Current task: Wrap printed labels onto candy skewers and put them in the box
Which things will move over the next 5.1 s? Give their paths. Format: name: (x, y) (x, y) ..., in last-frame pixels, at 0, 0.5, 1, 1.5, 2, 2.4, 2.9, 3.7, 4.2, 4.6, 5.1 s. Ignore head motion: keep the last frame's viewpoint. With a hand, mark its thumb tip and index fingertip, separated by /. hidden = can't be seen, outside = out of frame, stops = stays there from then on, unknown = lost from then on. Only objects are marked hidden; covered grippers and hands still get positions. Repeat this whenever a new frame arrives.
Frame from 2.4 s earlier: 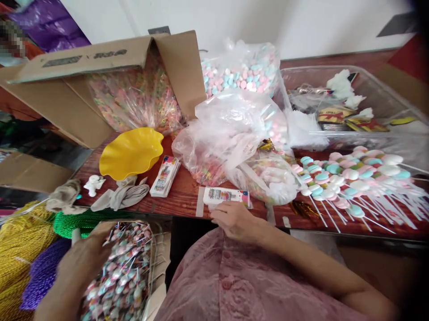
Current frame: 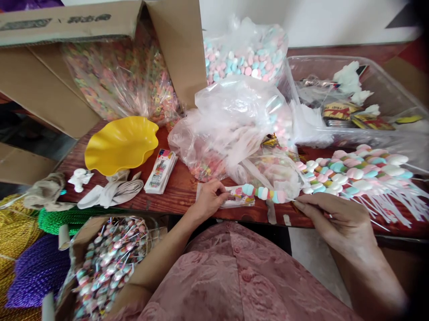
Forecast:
pastel candy skewer: (263, 193) (263, 201) (252, 199) (256, 200) (250, 201) (246, 203) (244, 200) (239, 201) (235, 201) (239, 194) (238, 203)
clear printed label wrapper: (231, 195) (231, 195) (232, 194) (233, 194) (231, 203) (230, 201) (229, 198) (228, 200) (228, 202) (222, 193) (228, 204)
left hand: (233, 193)/(224, 197) (233, 194)/(224, 196) (233, 197)/(227, 201) (234, 200)/(228, 203) (232, 207)/(233, 203) (249, 222)/(248, 206) (239, 207)/(233, 199) (246, 219)/(242, 203) (237, 213)/(234, 196) (218, 197)/(220, 189) (239, 224)/(240, 210)
right hand: (300, 206)/(298, 203) (298, 214)/(294, 212) (286, 212)/(278, 210) (294, 213)/(284, 211) (290, 208)/(281, 207) (286, 210)/(275, 212) (283, 205)/(270, 206) (271, 202)/(264, 205) (256, 201)/(253, 207) (260, 196)/(257, 199) (263, 200)/(259, 204)

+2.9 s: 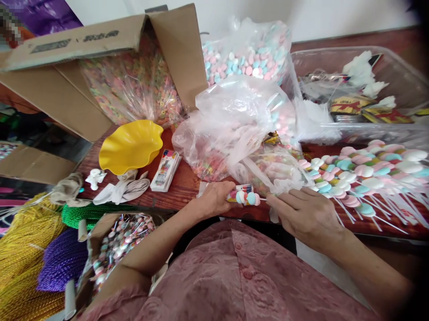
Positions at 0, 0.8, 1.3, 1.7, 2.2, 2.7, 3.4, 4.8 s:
pastel candy skewer: (243, 198) (237, 199) (234, 199) (238, 192) (237, 201) (237, 192) (233, 198) (230, 197)
clear printed label wrapper: (230, 196) (229, 198) (229, 200) (223, 192) (228, 202) (221, 190) (220, 201) (226, 198)
left hand: (239, 205)/(234, 198) (245, 216)/(242, 201) (237, 211)/(234, 194) (218, 195)/(221, 188) (238, 221)/(239, 207) (220, 196)/(222, 175) (230, 218)/(241, 196) (230, 208)/(225, 200)
right hand: (280, 202)/(268, 203) (268, 199)/(261, 203) (254, 198)/(252, 205) (258, 194)/(256, 197) (260, 198)/(257, 201) (258, 196)/(258, 203) (262, 198)/(252, 199) (249, 191)/(247, 197)

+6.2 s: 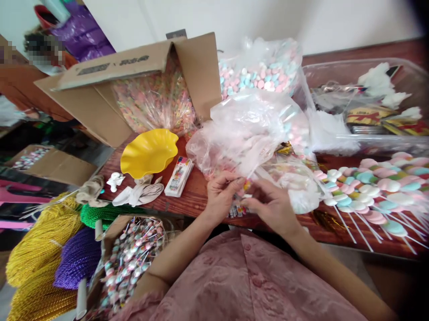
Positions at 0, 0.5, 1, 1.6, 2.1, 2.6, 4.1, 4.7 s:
pastel candy skewer: (240, 194) (246, 203) (240, 220) (252, 208) (255, 222) (256, 221) (255, 218) (258, 217)
clear printed label wrapper: (239, 196) (244, 208) (237, 223) (252, 208) (255, 222) (256, 221) (255, 218) (258, 217)
left hand: (243, 181)/(241, 184) (251, 195)/(253, 202) (257, 208)/(250, 216) (255, 212)/(254, 217) (260, 226)/(254, 232) (259, 222)/(253, 232) (260, 220)/(256, 229) (263, 215)/(262, 223)
right hand: (247, 192)/(248, 184) (252, 191)/(250, 191) (267, 202)/(249, 200) (267, 207)/(263, 210) (264, 222)/(263, 226) (320, 221)/(320, 215) (354, 215)/(345, 212) (356, 218)/(351, 213)

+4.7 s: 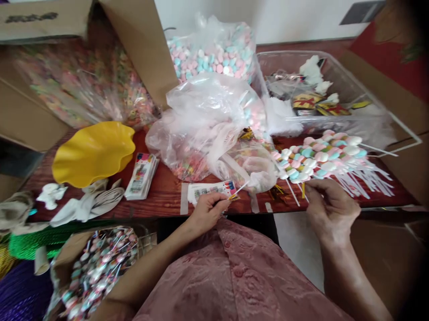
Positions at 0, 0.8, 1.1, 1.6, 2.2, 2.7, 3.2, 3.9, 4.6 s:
pastel candy skewer: (226, 204) (217, 201) (211, 202) (216, 206) (203, 237) (206, 235) (216, 182) (215, 180) hidden
clear printed label wrapper: (226, 204) (217, 201) (210, 205) (215, 210) (198, 237) (200, 234) (216, 184) (217, 186) hidden
gold twist tie: (303, 190) (222, 194) (212, 192) (223, 196) (223, 225) (220, 237) (218, 157) (208, 161) hidden
left hand: (230, 201)/(231, 209) (220, 201)/(228, 202) (217, 195)/(216, 203) (226, 203)/(220, 210) (223, 250)/(221, 240) (205, 241)/(213, 225) (214, 219)/(212, 221) (224, 185)/(225, 173) unknown
right hand: (300, 189)/(297, 185) (223, 197)/(216, 190) (221, 197)/(216, 181) (222, 205)/(226, 207) (232, 238)/(227, 241) (225, 235)/(223, 237) (227, 159)/(223, 165) (225, 168)/(213, 169) (206, 215)/(204, 220)

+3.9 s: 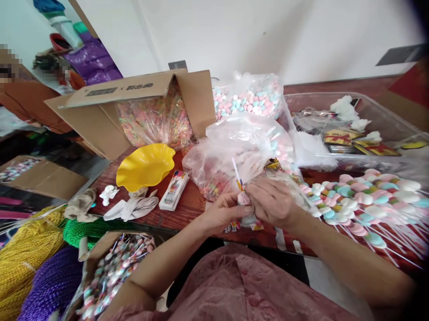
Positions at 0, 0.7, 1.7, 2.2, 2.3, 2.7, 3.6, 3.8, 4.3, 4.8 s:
pastel candy skewer: hidden hidden (341, 203) (337, 193) (332, 192) (338, 192) (353, 193) (343, 190) (333, 189) (328, 188)
right hand: (255, 194)/(245, 194) (231, 238)/(229, 243) (348, 229)/(352, 228) (348, 201)/(348, 203) (351, 200)/(342, 202) unknown

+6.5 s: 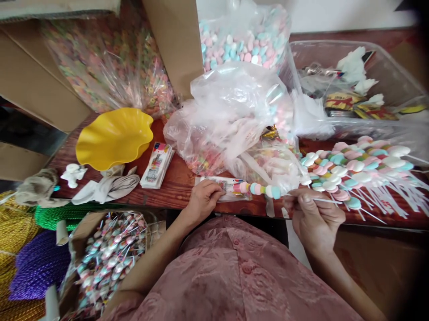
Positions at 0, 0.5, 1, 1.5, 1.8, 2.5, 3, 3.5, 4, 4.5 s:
pastel candy skewer: (261, 190) (242, 192) (242, 197) (234, 201) (238, 197) (226, 183) (231, 201) (230, 217) (227, 223) (244, 208)
clear printed label wrapper: (225, 188) (228, 188) (232, 194) (233, 201) (237, 197) (226, 183) (229, 203) (227, 218) (224, 223) (244, 207)
left hand: (223, 191)/(223, 194) (224, 195)/(225, 196) (232, 202)/(231, 186) (242, 206)/(235, 200) (261, 209)/(252, 198) (236, 169)/(233, 171) (243, 184)/(236, 195) (248, 215)/(240, 221) (248, 220)/(236, 226) (256, 210)/(250, 218)
right hand: (302, 196)/(296, 194) (278, 194)/(272, 195) (278, 198)/(271, 198) (249, 201)/(242, 203) (260, 190)/(256, 191) (245, 180)/(244, 163) (243, 182)/(236, 182) (248, 204)/(248, 207) (249, 214)/(248, 220) (296, 192)/(296, 193)

